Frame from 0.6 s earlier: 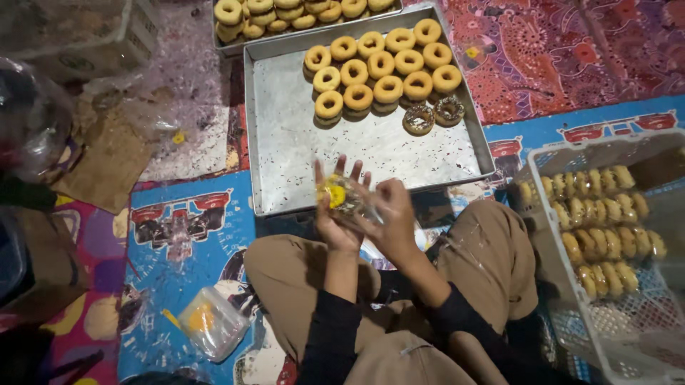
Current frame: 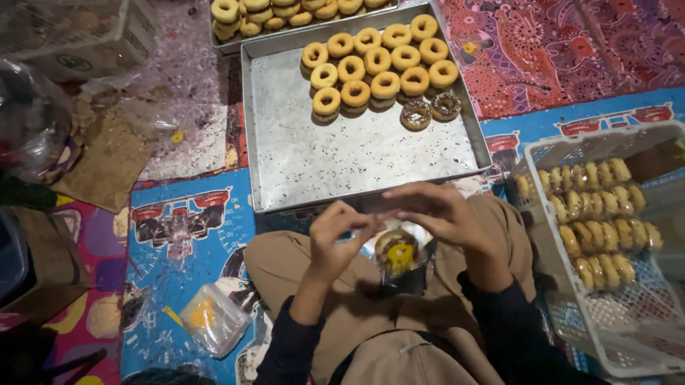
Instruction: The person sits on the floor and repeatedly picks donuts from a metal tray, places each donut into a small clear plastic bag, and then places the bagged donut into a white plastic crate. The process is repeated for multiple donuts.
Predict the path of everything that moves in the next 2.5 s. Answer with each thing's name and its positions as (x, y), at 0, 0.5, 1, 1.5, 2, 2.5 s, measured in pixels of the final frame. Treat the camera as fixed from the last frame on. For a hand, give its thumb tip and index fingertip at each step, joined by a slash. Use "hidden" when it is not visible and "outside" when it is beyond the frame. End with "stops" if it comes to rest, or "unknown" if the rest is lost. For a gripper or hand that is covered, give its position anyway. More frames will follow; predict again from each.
donut in clear plastic bag: (397, 250) (383, 245) (317, 240) (335, 227) (406, 249) (604, 284)
left hand: (370, 230)/(363, 220) (371, 261)/(374, 251) (302, 233)/(300, 236) (324, 219)/(311, 224) (402, 271)/(384, 236) (491, 300)/(478, 246)
right hand: (396, 223)/(386, 208) (388, 269)/(383, 257) (335, 237)/(334, 231) (341, 216)/(357, 214) (403, 267)/(412, 230) (589, 305)/(635, 282)

